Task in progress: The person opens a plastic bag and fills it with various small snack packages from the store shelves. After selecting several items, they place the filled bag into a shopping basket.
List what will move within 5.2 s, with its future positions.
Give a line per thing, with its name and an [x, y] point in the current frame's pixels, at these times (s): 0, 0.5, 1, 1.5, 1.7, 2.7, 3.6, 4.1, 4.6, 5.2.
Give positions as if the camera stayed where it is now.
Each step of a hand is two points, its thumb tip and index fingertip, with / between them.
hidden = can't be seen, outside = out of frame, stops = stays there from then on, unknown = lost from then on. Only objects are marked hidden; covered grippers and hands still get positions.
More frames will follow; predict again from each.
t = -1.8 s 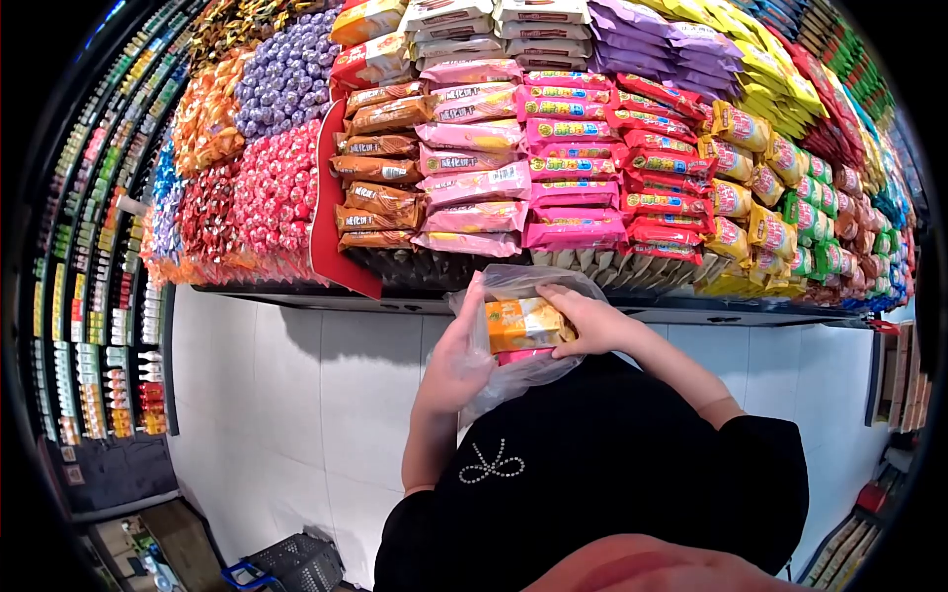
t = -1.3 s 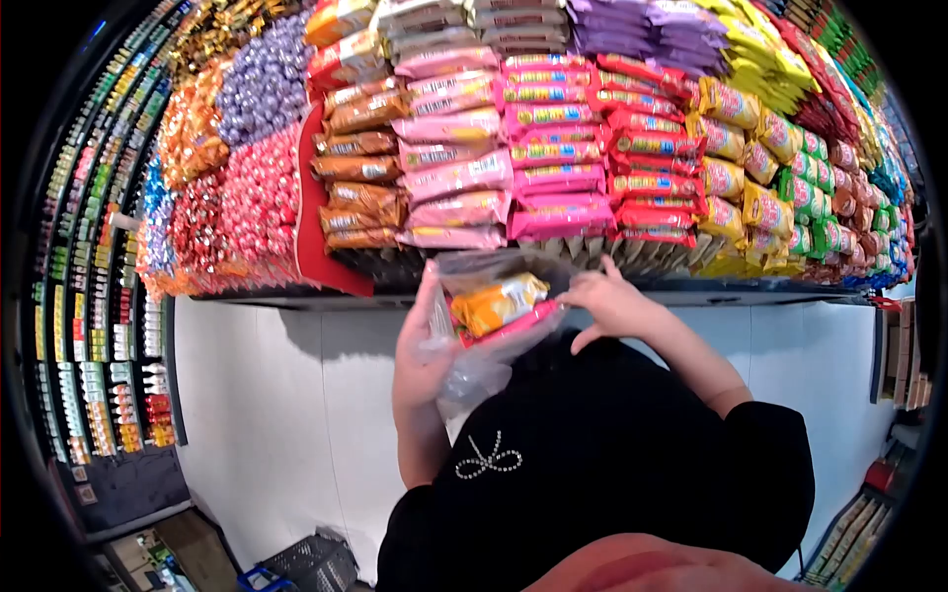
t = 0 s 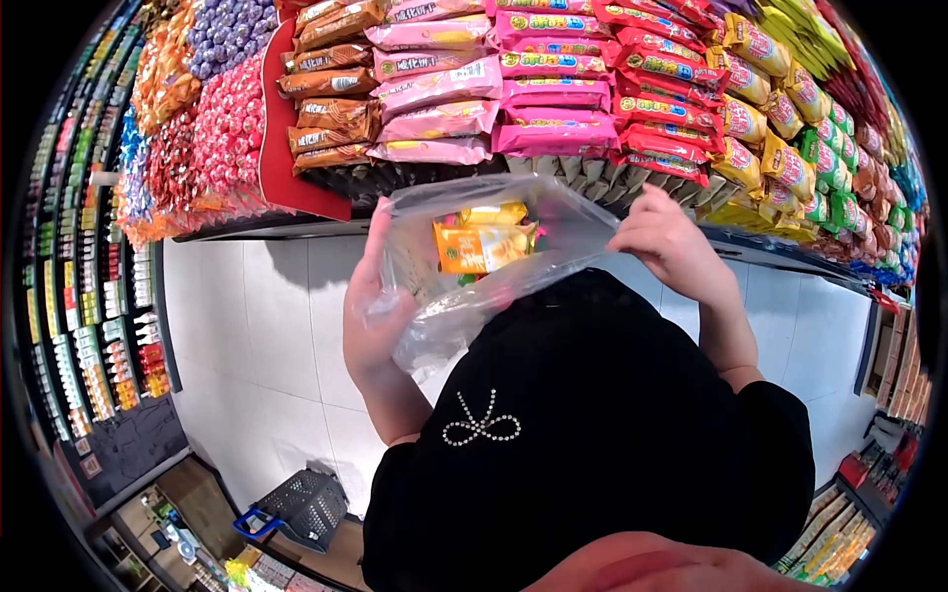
clear plastic bag with snacks: [492, 252] [501, 255] [495, 257] [487, 251] [482, 249] hidden [534, 287] [508, 253] [506, 271] [539, 266]
orange and yellow snack packets: [484, 243] [471, 253] [465, 253] [452, 249] [449, 247] hidden [485, 305] [469, 252] [484, 253] [507, 244]
white Franzzi cookie packets: outside outside outside outside outside hidden [495, 264] [495, 268] [496, 284] [515, 275]
crumpled spare clear plastic bag: [430, 337] [442, 348] [426, 354] [421, 345] [416, 344] hidden [463, 343] [458, 348] [449, 361] [450, 349]
left hand: [414, 295]/[386, 212] [442, 306]/[426, 219] [430, 308]/[415, 220] [421, 297]/[412, 218] [422, 294]/[413, 219] unknown
right hand: [628, 252]/[619, 247] [618, 204]/[601, 175] outside outside outside unknown

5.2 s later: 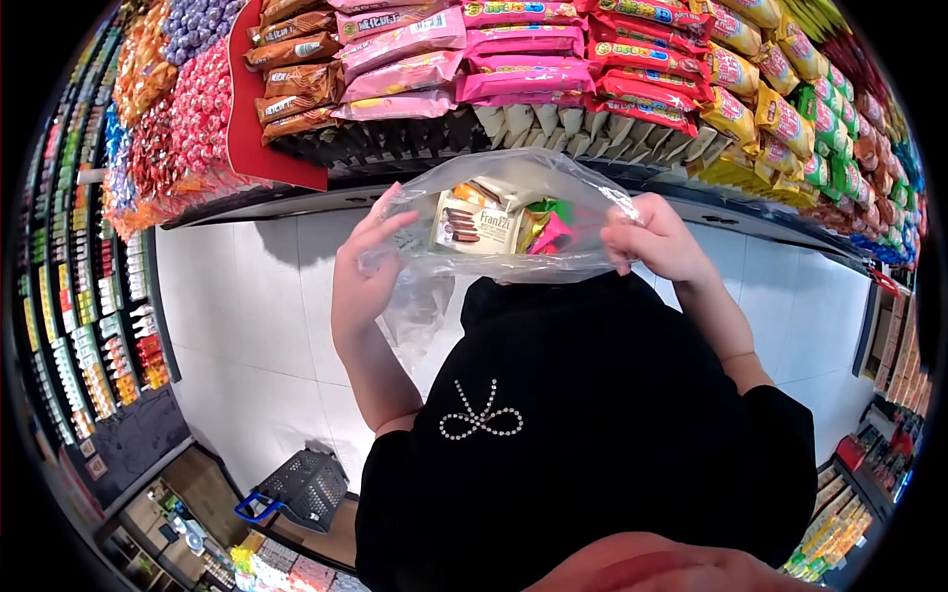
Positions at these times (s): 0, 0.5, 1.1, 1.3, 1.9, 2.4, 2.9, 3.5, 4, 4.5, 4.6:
clear plastic bag with snacks: [507, 216] [515, 218] [532, 209] [533, 205] [558, 202] [581, 195] [554, 182] stops
white Franzzi cookie packets: [478, 225] [488, 221] [525, 198] [527, 189] [553, 204] [568, 191] [540, 180] [540, 174] [536, 176] stops
crumpled spare clear plastic bag: [416, 311] [420, 297] [422, 288] [443, 282] [473, 282] [481, 284] [468, 271] stops
left hand: [390, 263]/[412, 212] [398, 253]/[412, 223] [439, 219]/[401, 236] [437, 242]/[435, 221] [475, 232]/[464, 163] [501, 240]/[504, 171] [467, 225]/[482, 148] [468, 219]/[482, 144] [470, 219]/[478, 151] stops
right hand: [600, 230]/[629, 252] [607, 230]/[621, 255] [604, 249]/[614, 269] [608, 235]/[614, 256] [629, 211]/[636, 230] [725, 73]/[736, 72] unknown

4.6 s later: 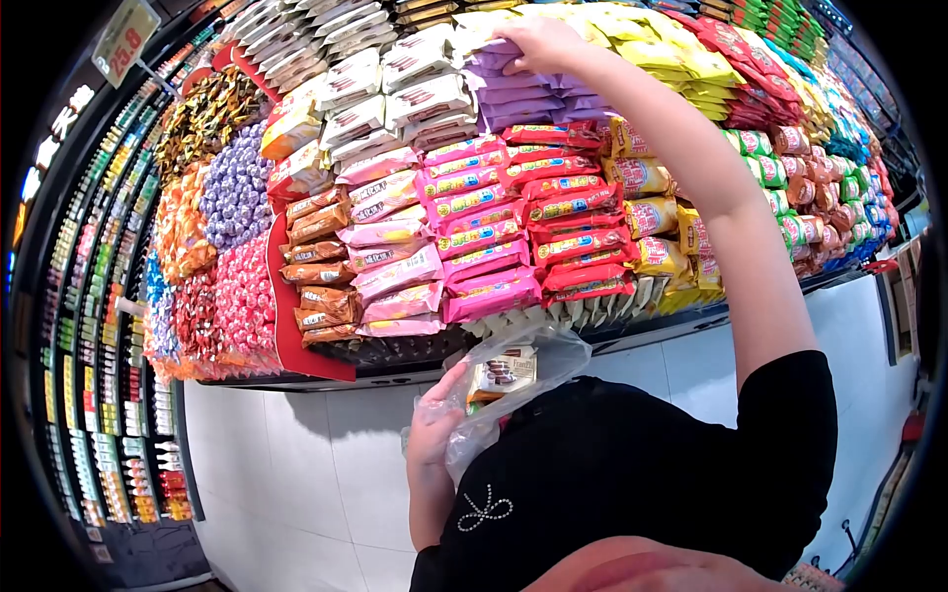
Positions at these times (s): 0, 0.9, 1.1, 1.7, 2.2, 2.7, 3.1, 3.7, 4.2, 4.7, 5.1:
clear plastic bag with snacks: [515, 376] [492, 385] [498, 381] [494, 396] [506, 400] [573, 408] [657, 447] [725, 464] [744, 481] [721, 481] [700, 444]
white Franzzi cookie packets: [504, 373] [478, 384] [476, 377] [473, 386] [486, 394] hidden hidden hidden hidden hidden hidden
purple snack packets: [496, 56] [522, 368] [503, 386] [508, 391] [526, 400] [575, 406] [656, 443] [726, 464] [747, 472] [721, 473] [702, 436]
crumpled spare clear plastic bag: [468, 444] [463, 453] [463, 454] [449, 458] [447, 458] [502, 439] [543, 464] [654, 501] [694, 534] [686, 545] [675, 512]
left hand: [466, 413]/[466, 363] [458, 419]/[460, 364] [459, 420]/[463, 367] [440, 426]/[444, 374] [445, 422]/[449, 377] [490, 416]/[514, 403] [581, 443]/[589, 431] [653, 468]/[673, 438] [705, 496]/[712, 456] [692, 511]/[701, 468] [678, 479]/[679, 432]
right hand: [512, 67]/[495, 37] [549, 385]/[517, 348] [526, 390]/[500, 368] [548, 412]/[531, 365] [576, 407]/[576, 402] [650, 431]/[643, 424] [719, 463]/[717, 459] [779, 469]/[780, 468] [786, 466]/[789, 464] [759, 463]/[761, 460] [741, 433]/[740, 430]

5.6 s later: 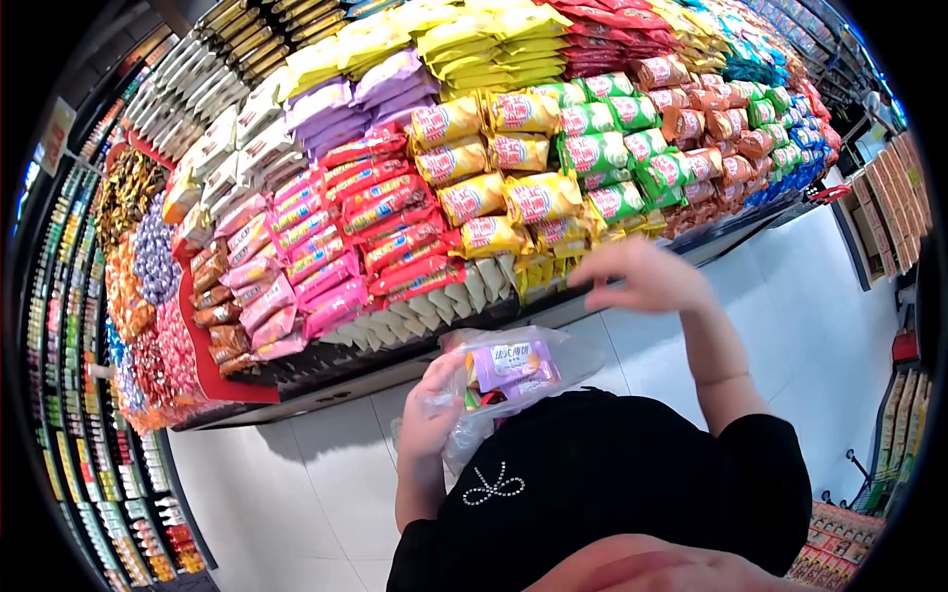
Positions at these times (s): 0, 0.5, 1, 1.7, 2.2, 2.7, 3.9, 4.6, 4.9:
clear plastic bag with snacks: [518, 370] [514, 342] [522, 325] [522, 324] [526, 327] [526, 325] [509, 343] [509, 346] [518, 353]
purple snack packets: [514, 364] [504, 335] [514, 315] [512, 318] [515, 321] [511, 320] [536, 336] [534, 362] [508, 383]
yellow snack packets: [526, 21] [526, 21] [526, 18] [429, 34] [441, 17] hidden [504, 343] [502, 345] [510, 345]
crumpled spare clear plastic bag: [462, 441] [458, 411] [482, 403] [486, 402] [488, 403] [490, 399] [483, 416] [450, 421] [463, 434]
left hand: [465, 402]/[466, 357] [457, 377]/[460, 330] [475, 360]/[463, 321] [474, 368]/[468, 320] [474, 370]/[469, 322] [477, 364]/[468, 318] [469, 379]/[460, 336] [430, 385]/[428, 346] [439, 394]/[433, 351]
right hand: [591, 303]/[580, 281] [545, 29]/[515, 6] [559, 20]/[524, 4] [436, 55]/[431, 20] [459, 14]/[457, 11] [537, 67]/[533, 49] [555, 342]/[532, 303] [589, 343]/[589, 343] [597, 337]/[596, 338]

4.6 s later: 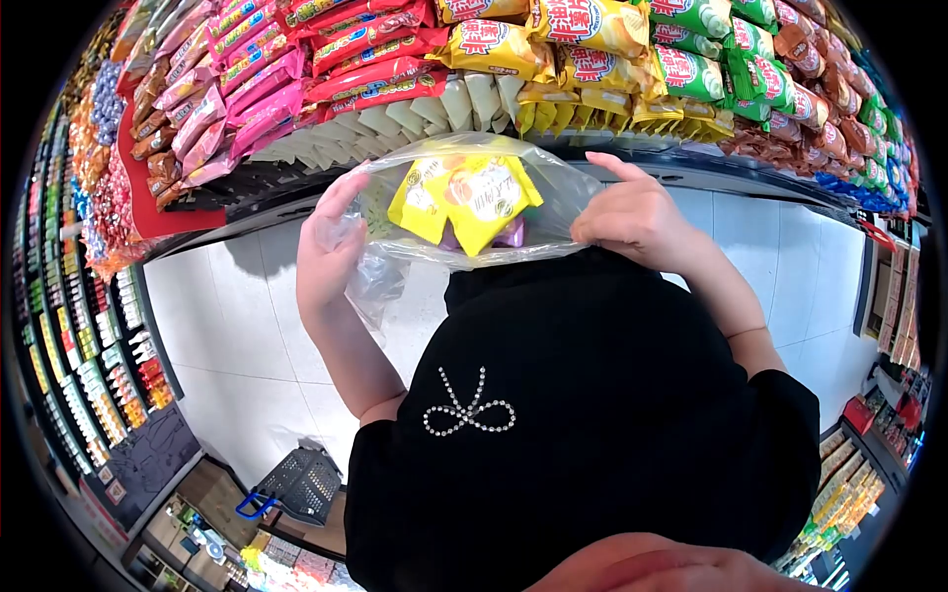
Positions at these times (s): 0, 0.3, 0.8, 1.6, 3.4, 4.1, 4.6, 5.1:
clear plastic bag with snacks: [477, 201] [485, 217] [504, 200] [533, 187] [516, 173] [503, 194] [508, 196] [513, 199]
purple snack packets: [507, 234] [459, 257] hidden hidden hidden hidden hidden hidden
yellow snack packets: [467, 198] [476, 203] [505, 196] [526, 181] [497, 168] [436, 180] [445, 185] [454, 190]
red snack packets: hidden hidden hidden hidden hidden [481, 195] [490, 226] [485, 235]
crumpled spare clear plastic bag: [378, 284] [386, 309] [412, 310] [449, 281] [448, 282] [440, 298] [437, 303] [435, 307]
left hand: [362, 231]/[369, 177] [366, 248]/[368, 187] [394, 247]/[392, 175] [428, 222]/[425, 157] [431, 218]/[422, 154] [428, 242]/[427, 169] unknown
right hand: [590, 235]/[590, 236] [604, 234]/[604, 237] [626, 223]/[633, 221] unknown

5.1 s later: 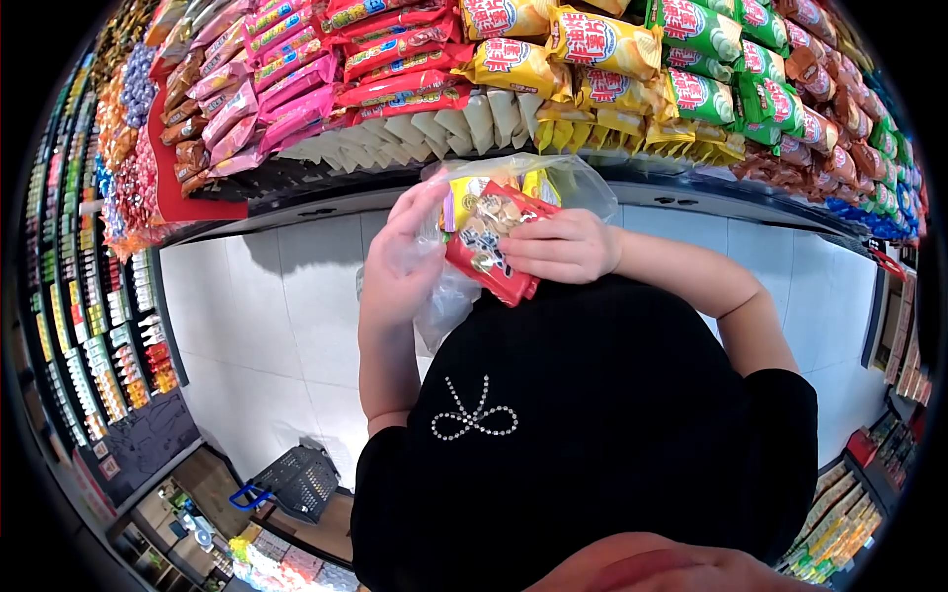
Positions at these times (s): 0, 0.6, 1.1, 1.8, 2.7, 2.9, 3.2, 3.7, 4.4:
clear plastic bag with snacks: [526, 210] [507, 220] [562, 246] [749, 401] [840, 407] [853, 398] [875, 378] [915, 353] hidden
yellow snack packets: [471, 198] [533, 218] [573, 260] [749, 419] [838, 421] [853, 409] [875, 384] [916, 358] hidden
red snack packets: [498, 243] [484, 219] [526, 227] [752, 383] [843, 392] [855, 385] [876, 367] [913, 349] hidden
crumpled spare clear plastic bag: [446, 308] [439, 312] [452, 287] [690, 372] [854, 323] [869, 323] [884, 327] [903, 328] [898, 276]
left hand: [436, 251]/[448, 181] [428, 262]/[441, 196] [459, 234]/[486, 205] [726, 339]/[736, 343] [839, 365]/[846, 367] [858, 361]/[857, 367] [877, 352]/[876, 355] [904, 322]/[907, 321] [898, 285]/[898, 280]
right hand: [536, 261]/[520, 259] [581, 192]/[592, 169] [625, 277]/[628, 305] [768, 437]/[755, 444] [836, 444]/[831, 447] [854, 428]/[846, 432] [879, 396]/[871, 401] unknown

